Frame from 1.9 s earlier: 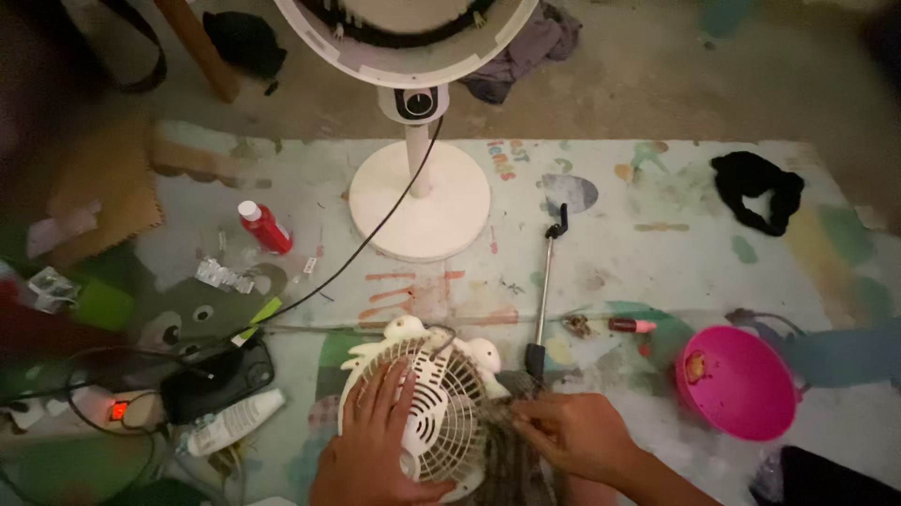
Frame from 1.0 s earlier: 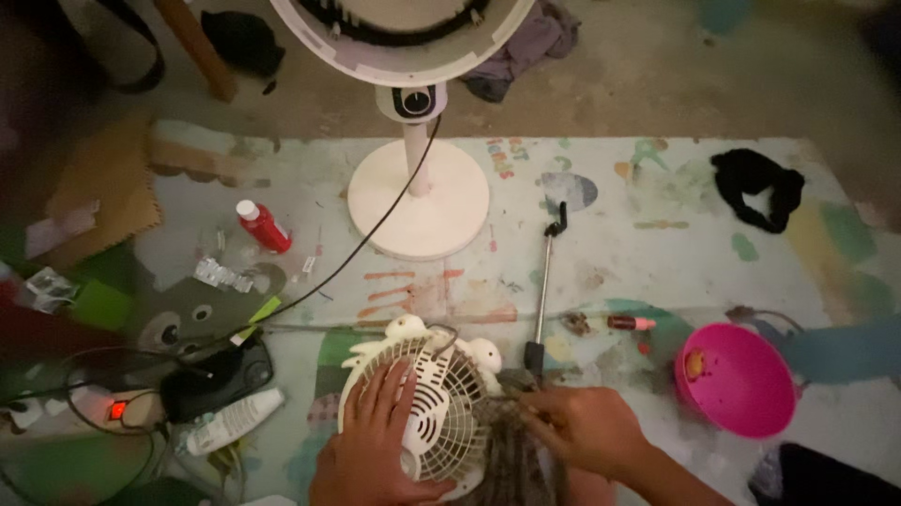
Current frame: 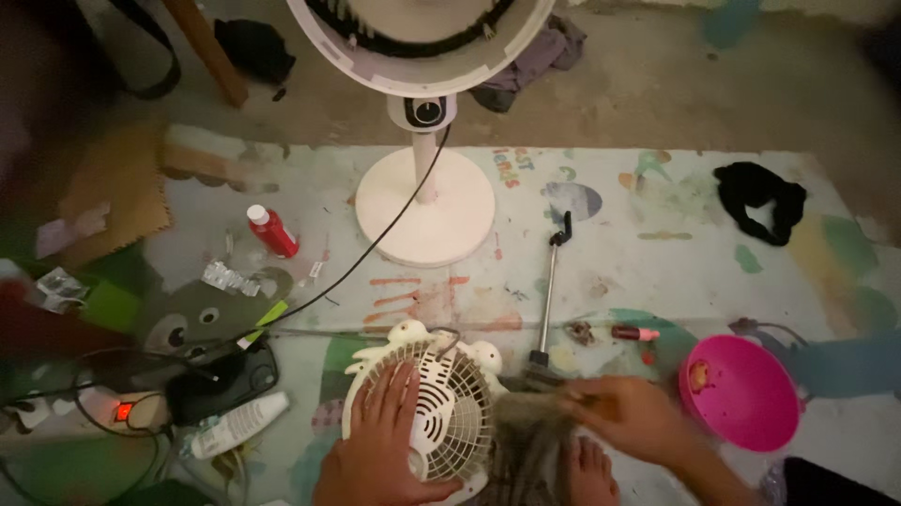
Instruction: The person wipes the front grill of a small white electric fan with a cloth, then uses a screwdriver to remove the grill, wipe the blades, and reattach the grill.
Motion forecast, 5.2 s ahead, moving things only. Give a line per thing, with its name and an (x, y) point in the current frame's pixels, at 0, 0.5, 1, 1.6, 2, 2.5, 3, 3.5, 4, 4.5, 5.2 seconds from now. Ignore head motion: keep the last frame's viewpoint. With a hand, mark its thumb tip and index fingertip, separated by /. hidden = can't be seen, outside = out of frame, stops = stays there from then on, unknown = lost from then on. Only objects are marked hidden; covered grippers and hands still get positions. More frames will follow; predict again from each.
gray-brown checked cloth: (527, 444) (531, 455) (507, 451) (562, 433) (528, 461) (523, 460) (521, 467) (506, 471) (505, 481) (522, 476) (525, 467)
orange-handled screwdriver: (591, 402) (632, 435) (667, 465) (653, 469) stops
left hand: (452, 481)/(411, 370) (511, 462)/(507, 415) (500, 455)/(488, 424) (456, 450)/(436, 387) (465, 460)/(402, 359) (462, 463)/(401, 362) (467, 471)/(407, 368) (466, 466)/(406, 365) (468, 473)/(406, 368) stops
right hand: (567, 406)/(569, 393) (587, 454)/(564, 425) (602, 438)/(583, 436) (616, 428)/(633, 421) (514, 411)/(514, 409) (502, 403)/(494, 399) (517, 417)/(507, 406) (508, 448)/(504, 432) (502, 424)/(490, 404) (516, 431)/(504, 417) (512, 409)/(499, 394)

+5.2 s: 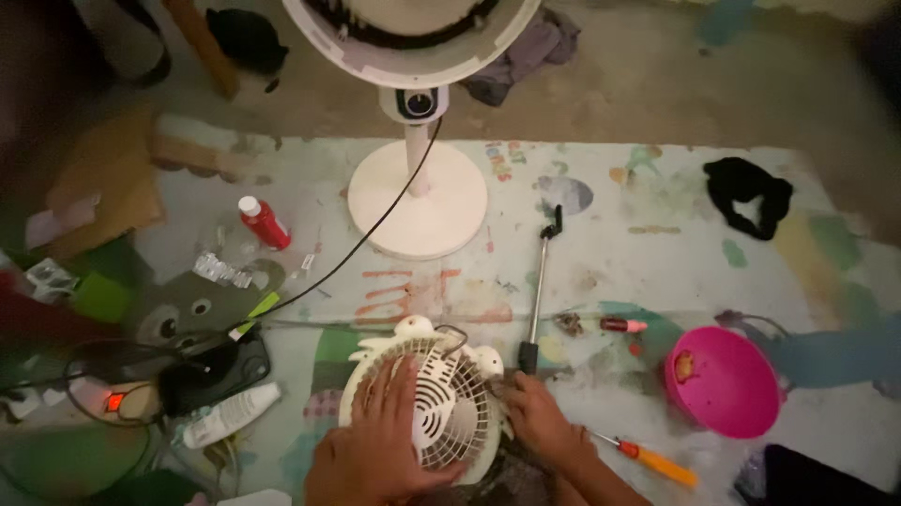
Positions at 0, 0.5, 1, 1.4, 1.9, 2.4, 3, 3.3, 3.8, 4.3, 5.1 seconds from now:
small white fan body with rear cage: (425, 408) (428, 412) (399, 414) (403, 416) (414, 432) (431, 429) (424, 424) (426, 428) (438, 435) (428, 426) (432, 429)
gray-brown checked cloth: (515, 464) (527, 444) (499, 402) (513, 360) (492, 422) (508, 420) (496, 417) (490, 415) (514, 420) (492, 428) (492, 431)
left hand: (455, 467)/(397, 364) (456, 464)/(415, 369) (415, 351)/(433, 334) (406, 338)/(406, 338) (424, 344)/(406, 364) (448, 346)/(421, 361) (439, 340)/(399, 334) (443, 341)/(409, 337) (459, 347)/(418, 339) (444, 336)/(408, 337) (452, 345)/(415, 337)
right hand: (504, 407)/(491, 391) (512, 384)/(500, 388) (462, 416)/(468, 354) (499, 321)/(502, 309) (496, 445)/(481, 413) (509, 446)/(502, 428) (498, 443)/(486, 406) (492, 436)/(473, 406) (535, 435)/(529, 425) (496, 447)/(499, 432) (496, 432)/(488, 419)

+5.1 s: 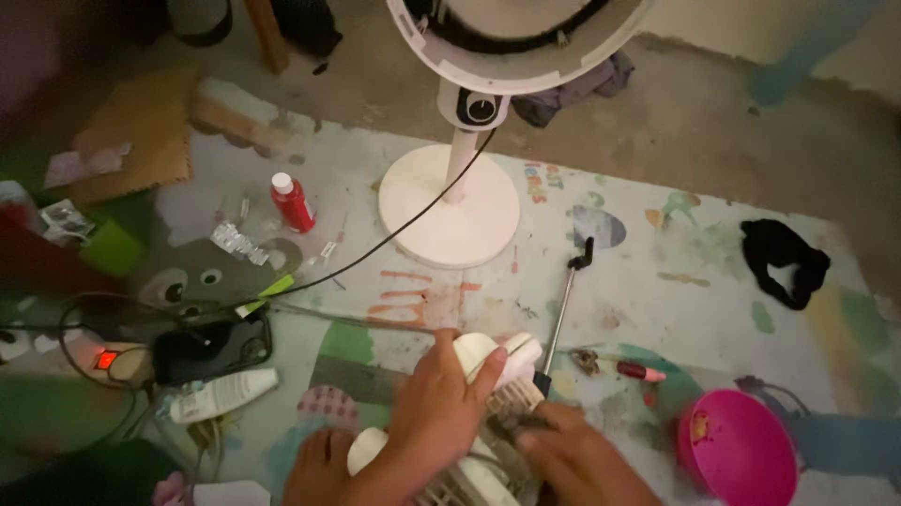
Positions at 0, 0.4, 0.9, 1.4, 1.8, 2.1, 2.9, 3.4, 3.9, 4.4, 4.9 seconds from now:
small white fan body with rear cage: (465, 432) (462, 427) (455, 428) (459, 431) (459, 429) (458, 425) (450, 432) (451, 432) (452, 432) (448, 436) (427, 434)
gray-brown checked cloth: (521, 443) (519, 454) (494, 415) (498, 430) (511, 451) (537, 481) (523, 459) (554, 423) (541, 403) (540, 430) (492, 434)
left hand: (497, 350)/(452, 335) (479, 339)/(444, 334) (485, 341)/(445, 332) (479, 344)/(438, 331) (462, 339)/(419, 329) (445, 337)/(410, 333) (424, 410)/(408, 357) (397, 438)/(385, 378) (406, 398)/(384, 329) (426, 418)/(431, 381) (408, 411)/(420, 388)
right hand: (527, 444)/(516, 430) (506, 469)/(506, 461) (493, 450)/(492, 441) (509, 451)/(504, 430) (531, 479)/(512, 450) (553, 479)/(526, 456) (530, 460)/(509, 417) (528, 491)/(552, 360) (518, 478)/(514, 362) (542, 422)/(537, 399) (501, 455)/(484, 421)

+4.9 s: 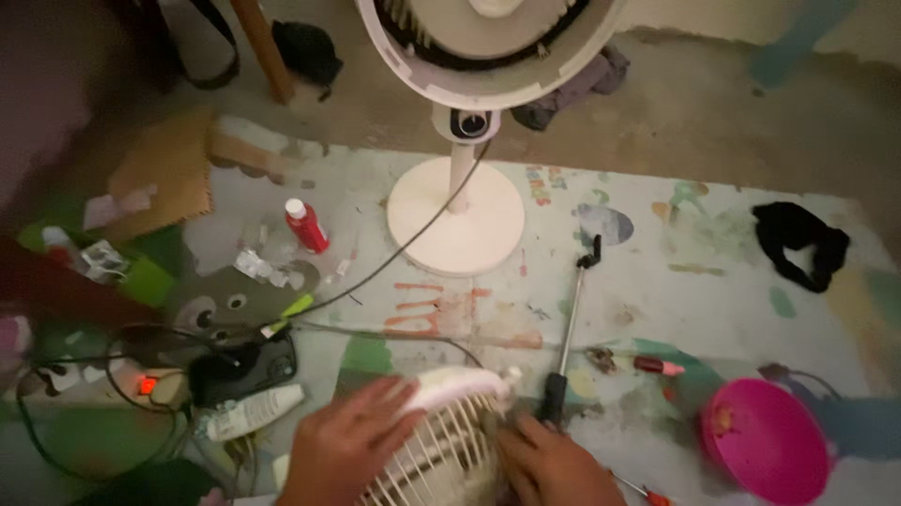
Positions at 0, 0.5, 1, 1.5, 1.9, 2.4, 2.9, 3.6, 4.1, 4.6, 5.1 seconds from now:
small white fan body with rear cage: (429, 447) (418, 442) (421, 441) (420, 442) (427, 442) (428, 440) (456, 427) (470, 427) (469, 422) stops
gray-brown checked cloth: (504, 443) (508, 432) (522, 454) (518, 467) (500, 448) (521, 451) (525, 338) (556, 440) (533, 461) (514, 408) (546, 405)
left hand: (411, 426)/(419, 403) (404, 406)/(398, 375) (402, 409)/(393, 379) (401, 415)/(392, 384) (407, 430)/(412, 405) (402, 429)/(396, 396) (394, 435)/(374, 391) (456, 384)/(436, 347) (458, 388)/(435, 354) (456, 397)/(433, 361) (446, 391)/(419, 355)
right hand: (514, 463)/(495, 430) (525, 443)/(508, 417) (524, 450)/(502, 424) (528, 472)/(511, 445) (499, 469)/(486, 424) (491, 413)/(481, 380) (489, 363)/(497, 336) (555, 398)/(549, 360) (539, 468)/(535, 440) (526, 452)/(503, 414) (558, 432)/(543, 415)

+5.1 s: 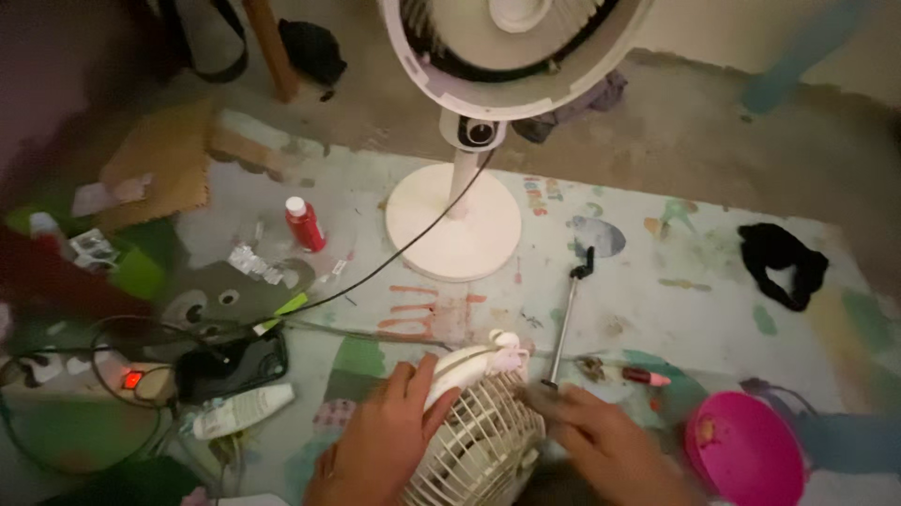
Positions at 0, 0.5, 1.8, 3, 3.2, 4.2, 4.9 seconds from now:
small white fan body with rear cage: (465, 429) (467, 433) (466, 443) (468, 451) (461, 453) (466, 451) (462, 463)
white spoked front grill ring: hidden hidden (393, 391) (375, 394) stops
gray-brown checked cloth: (543, 415) (543, 476) (542, 406) (545, 365) (479, 424) (521, 483) (541, 495)
left hand: (450, 396)/(424, 360) (446, 402)/(425, 360) (351, 323)/(342, 345) (444, 395)/(437, 406) (450, 388)/(444, 398) (455, 375)/(443, 385) (446, 376)/(437, 380)
right hand: (555, 441)/(540, 424) (566, 460)/(538, 432) (524, 420)/(513, 369) (517, 346)/(512, 343) (500, 468)/(482, 435) (531, 482)/(505, 450) (562, 449)/(542, 432)

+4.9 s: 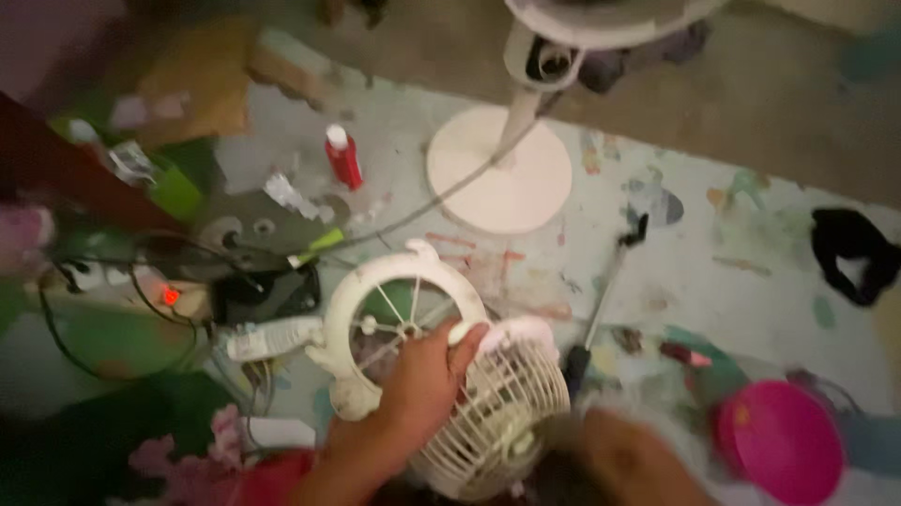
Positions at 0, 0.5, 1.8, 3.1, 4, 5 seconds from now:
gray-brown checked cloth: (560, 450) (551, 454) (566, 439) (531, 374) (578, 456) (570, 464)
left hand: (484, 323)/(469, 326) (475, 336)/(460, 339) (469, 351)/(455, 344) (484, 334)/(484, 334) (477, 342)/(472, 356) (471, 358)/(467, 367)
right hand: (588, 410)/(568, 390) (575, 438)/(537, 397) (571, 424)/(541, 391) (545, 416)/(521, 375) (599, 447)/(561, 425) (580, 435)/(539, 402)

